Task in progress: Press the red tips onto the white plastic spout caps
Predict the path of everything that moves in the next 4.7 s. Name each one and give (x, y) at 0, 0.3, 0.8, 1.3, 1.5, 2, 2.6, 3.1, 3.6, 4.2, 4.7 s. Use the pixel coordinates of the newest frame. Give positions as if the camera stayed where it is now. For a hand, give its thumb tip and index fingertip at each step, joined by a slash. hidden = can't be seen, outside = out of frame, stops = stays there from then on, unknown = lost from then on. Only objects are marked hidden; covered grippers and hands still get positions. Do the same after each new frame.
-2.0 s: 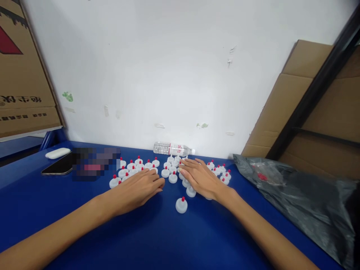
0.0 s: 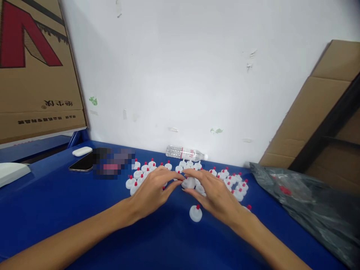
white plastic spout cap: (190, 182) (188, 183) (184, 189) (181, 195) stops
white plastic spout cap: hidden hidden hidden hidden hidden (199, 159) (189, 179) (185, 181) (184, 183) (183, 184) hidden
small red tip: (182, 180) (180, 181) (181, 184) (182, 188) stops
left hand: (181, 182)/(185, 180) (178, 178)/(182, 185) (170, 177)/(171, 182) (166, 187)/(162, 192) (164, 186)/(162, 192) (175, 175)/(178, 175) (178, 175)/(181, 175) (178, 176)/(179, 182) (178, 177)/(171, 194) (177, 177)/(168, 193) (164, 193)/(165, 191)
right hand: (188, 190)/(183, 172) (188, 190)/(181, 179) (187, 187)/(183, 187) (198, 168)/(196, 177) (200, 157)/(209, 172) (198, 159)/(200, 164) (188, 187)/(185, 168) (189, 188)/(184, 186) (193, 191)/(184, 198) (190, 190)/(181, 197) (206, 153)/(202, 153)

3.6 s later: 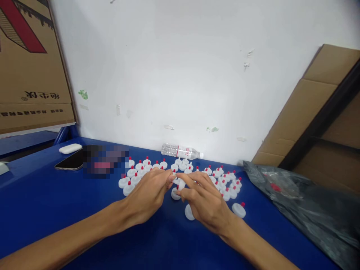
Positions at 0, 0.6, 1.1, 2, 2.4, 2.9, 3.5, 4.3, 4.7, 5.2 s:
white plastic spout cap: hidden hidden hidden hidden (184, 159) (177, 166) (182, 162) hidden hidden hidden
left hand: (174, 176)/(167, 193) (174, 176)/(164, 193) (159, 192)/(161, 191) (169, 176)/(173, 177) (167, 166)/(170, 165) (169, 165)/(170, 167) (165, 174)/(164, 178) unknown
right hand: (190, 190)/(181, 197) (186, 190)/(177, 196) (202, 151)/(198, 151) (190, 160)/(197, 171) (183, 163)/(177, 154) (173, 173)/(168, 158) (183, 163)/(177, 160) (190, 158)/(196, 169) (184, 163)/(187, 172) (178, 169)/(170, 162)

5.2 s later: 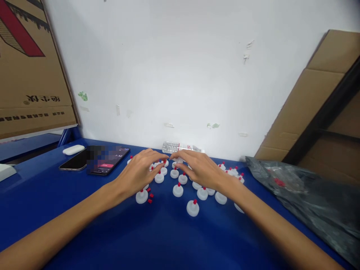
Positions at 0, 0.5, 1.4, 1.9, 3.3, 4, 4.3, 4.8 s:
white plastic spout cap: (178, 160) (176, 163) (173, 168) (173, 168) hidden hidden hidden hidden
left hand: (165, 164)/(169, 159) (168, 164)/(167, 163) (165, 163)/(167, 171) (167, 163)/(168, 171) (154, 179)/(154, 182) (164, 163)/(166, 162) stops
right hand: (177, 166)/(170, 159) (173, 172)/(167, 158) (175, 171)/(159, 155) (175, 171)/(159, 160) (173, 168)/(173, 169) (174, 173)/(167, 162) (175, 173)/(166, 160) (176, 168)/(171, 162)

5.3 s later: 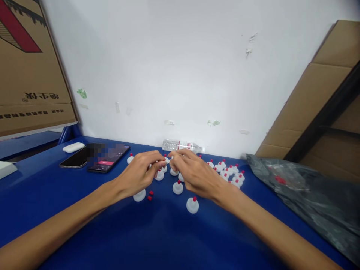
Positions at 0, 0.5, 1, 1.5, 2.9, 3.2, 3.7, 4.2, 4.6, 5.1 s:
white plastic spout cap: hidden hidden hidden hidden hidden hidden (181, 155) (174, 162) (175, 158) (176, 158)
small red tip: hidden hidden hidden hidden (158, 186) hidden hidden hidden (166, 158) (165, 158)
left hand: (165, 160)/(164, 171) (166, 159)/(163, 168) (153, 198)/(156, 191) (152, 194)/(154, 196) (155, 191)/(158, 194) (158, 188)/(161, 190) (164, 161)/(169, 162) (165, 156)/(167, 158) (166, 159)/(168, 160) (165, 157)/(165, 166)
right hand: (191, 170)/(174, 173) (186, 168)/(168, 171) (177, 162)/(171, 158) (188, 151)/(189, 162) (188, 152)/(188, 159) (188, 155)/(192, 166) (182, 156)/(180, 153) (172, 169)/(169, 152) (174, 162)/(172, 151) (172, 163)/(169, 160)

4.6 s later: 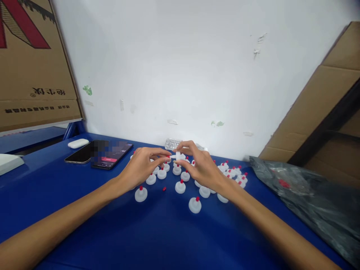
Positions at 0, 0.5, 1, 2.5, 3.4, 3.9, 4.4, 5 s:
white plastic spout cap: hidden hidden hidden (196, 178) (189, 186) (190, 187) stops
left hand: (170, 158)/(171, 159) (169, 156)/(169, 165) (169, 185)/(166, 186) (179, 179)/(186, 177) (186, 186)/(182, 196) (169, 169)/(168, 173) (170, 166)/(168, 171) (178, 183)/(186, 163)
right hand: (178, 161)/(177, 149) (176, 162)/(174, 158) (191, 153)/(188, 156) (196, 187)/(191, 172) (197, 192)/(190, 192) (212, 171)/(204, 168) (198, 185)/(194, 191) (202, 184)/(195, 187)

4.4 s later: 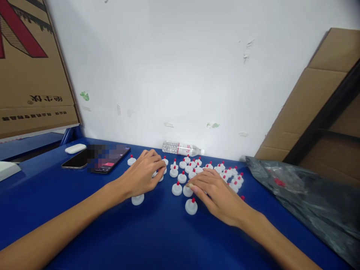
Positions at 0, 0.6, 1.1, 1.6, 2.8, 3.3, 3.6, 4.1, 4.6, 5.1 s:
white plastic spout cap: (191, 206) (191, 206) (191, 206) (191, 206) (191, 206) (191, 206) (191, 206) (191, 206) (191, 207) (187, 213)
white plastic spout cap: (238, 203) (238, 203) (238, 203) (238, 203) (243, 207) (243, 207) (243, 207) (243, 207) (243, 208) (241, 211)
white plastic spout cap: hidden hidden hidden (128, 187) (131, 190) (130, 190) (128, 188) (128, 188) (132, 190) (134, 192)
white plastic spout cap: (219, 197) (219, 197) (219, 197) (219, 197) (219, 197) (219, 197) (219, 197) (219, 197) (217, 202) (215, 208)
white plastic spout cap: (201, 193) (201, 193) (201, 193) (201, 193) (198, 195) (197, 194) (197, 194) (197, 194) (195, 197) (192, 202)
white plastic spout cap: hidden hidden hidden (226, 190) (230, 201) (231, 202) (231, 202) (231, 202) (230, 205) (228, 211)
white plastic spout cap: hidden hidden hidden (209, 188) (206, 192) (207, 192) (207, 192) (207, 192) (205, 196) (203, 202)
white plastic spout cap: hidden hidden hidden (148, 181) (152, 184) (153, 184) (153, 184) (153, 184) (155, 185) (158, 190)
white plastic spout cap: hidden hidden hidden hidden (143, 182) (143, 184) (143, 184) (143, 184) (145, 185) (147, 189)
left hand: (166, 169)/(164, 173) (174, 185)/(182, 166) (172, 175)/(180, 165) (150, 151)/(150, 155) (157, 153)/(160, 154) (160, 156)/(160, 160) (159, 156)/(154, 165) (154, 155)/(157, 158) (156, 153)/(162, 154) (157, 151)/(168, 155)
right hand: (193, 187)/(189, 193) (196, 185)/(190, 189) (211, 170)/(204, 170) (239, 155)/(230, 154) (220, 161)/(210, 165) (220, 161)/(210, 165) (221, 160)/(210, 166) (225, 158)/(211, 158) (224, 159)/(207, 161) (217, 161)/(202, 161)

